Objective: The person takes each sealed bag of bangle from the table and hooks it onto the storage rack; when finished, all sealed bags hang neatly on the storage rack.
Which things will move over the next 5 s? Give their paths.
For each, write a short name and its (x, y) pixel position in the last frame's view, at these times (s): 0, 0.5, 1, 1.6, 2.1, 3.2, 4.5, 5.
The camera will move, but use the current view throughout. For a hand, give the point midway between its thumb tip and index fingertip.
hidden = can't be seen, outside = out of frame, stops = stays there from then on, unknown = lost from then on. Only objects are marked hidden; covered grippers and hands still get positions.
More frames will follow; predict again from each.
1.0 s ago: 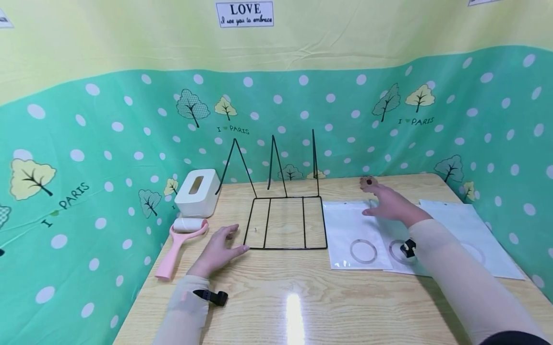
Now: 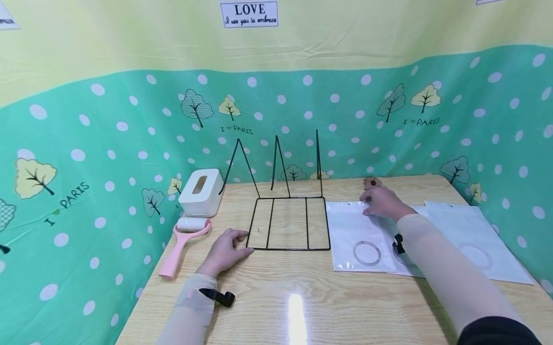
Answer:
sealed bag with reddish bangle: (358, 236) (358, 234) (361, 229) (364, 227) (363, 224) (340, 218) (305, 219) (291, 221)
right hand: (361, 208) (363, 204) (372, 197) (381, 197) (383, 199) (365, 196) (326, 199) (311, 202)

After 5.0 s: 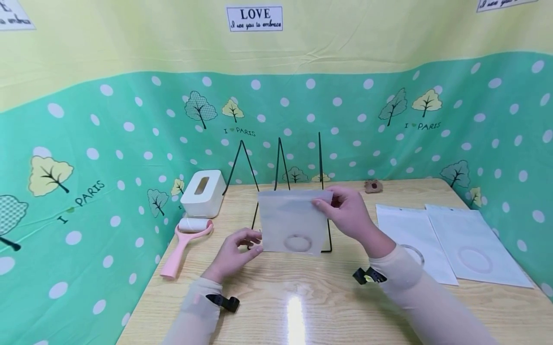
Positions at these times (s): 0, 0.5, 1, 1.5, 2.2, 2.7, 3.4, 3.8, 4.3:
sealed bag with reddish bangle: (294, 221) (281, 222) (267, 221) (254, 221) (241, 218) (234, 216) (228, 216) (232, 211) (232, 204)
left hand: (258, 244) (253, 246) (240, 242) (229, 239) (217, 232) (210, 230) (204, 229) (205, 223) (205, 218)
right hand: (313, 203) (301, 205) (294, 208) (278, 206) (265, 203) (257, 202) (250, 201) (254, 194) (253, 185)

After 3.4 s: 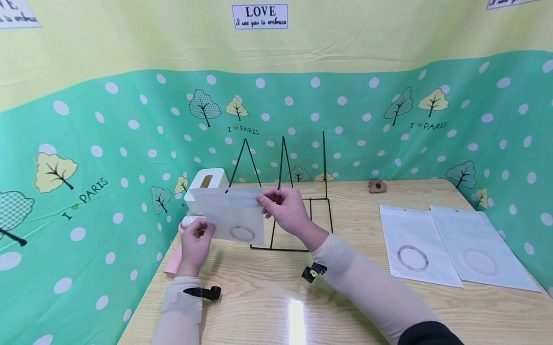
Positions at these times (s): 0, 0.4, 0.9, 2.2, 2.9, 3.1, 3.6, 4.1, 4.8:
sealed bag with reddish bangle: (232, 215) (235, 210) (236, 202) (244, 183) (246, 178) stops
left hand: (207, 227) (208, 221) (209, 216) (217, 194) (220, 188) (220, 188) (221, 189) (220, 189) (214, 193)
right hand: (253, 200) (257, 193) (257, 184) (262, 163) (263, 158) (264, 157) (264, 158) (265, 161) (276, 174)

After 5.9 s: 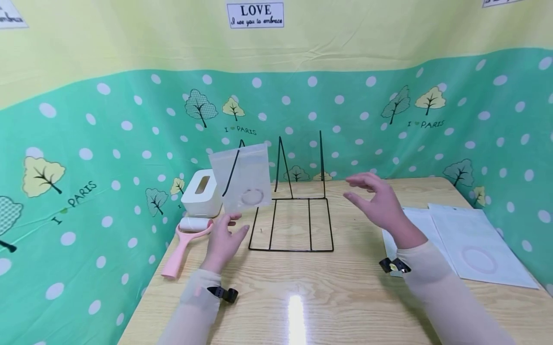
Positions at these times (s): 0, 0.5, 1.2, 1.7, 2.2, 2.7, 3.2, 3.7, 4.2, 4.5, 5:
sealed bag with dark bangle: (418, 240) (418, 240) (418, 240) (418, 240) (418, 240) (418, 240) (418, 240) (419, 245) (417, 244) (414, 243) (408, 234)
left hand: (240, 221) (247, 231) (249, 240) (250, 243) stops
right hand: (344, 187) (371, 183) (405, 176) (417, 181) (419, 190) (421, 200) (419, 207) (416, 214) (413, 215) (410, 214) (409, 202)

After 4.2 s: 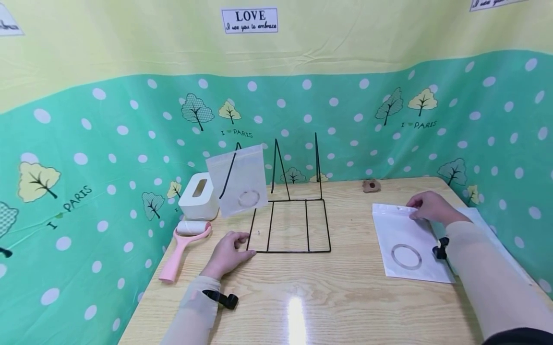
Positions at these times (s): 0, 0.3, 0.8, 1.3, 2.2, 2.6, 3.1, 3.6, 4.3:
sealed bag with dark bangle: (410, 241) (407, 240) (400, 231) (395, 230) (397, 226) (397, 222) (397, 208) (398, 207) (388, 209)
right hand: (408, 214) (405, 213) (404, 201) (404, 198) (412, 193) (418, 190) (421, 186) (428, 182) (423, 183)

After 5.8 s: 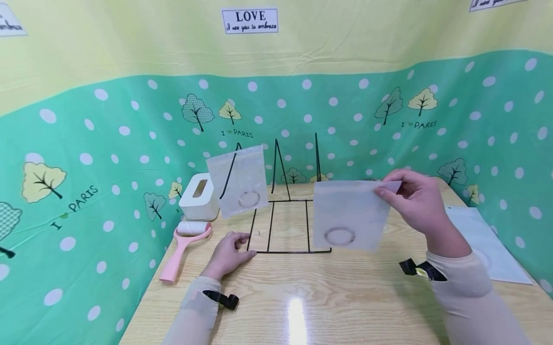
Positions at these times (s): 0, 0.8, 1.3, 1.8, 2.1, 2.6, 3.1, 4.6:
sealed bag with dark bangle: (352, 216) (332, 216) (322, 218) (312, 221) (307, 222) (297, 224) (287, 224) (275, 215)
left hand: (249, 245) (249, 245) (249, 244) (260, 243) (266, 245) (269, 252) (261, 249) (248, 237)
right hand: (380, 191) (357, 191) (347, 194) (336, 197) (331, 198) (319, 201) (308, 203) (294, 191)

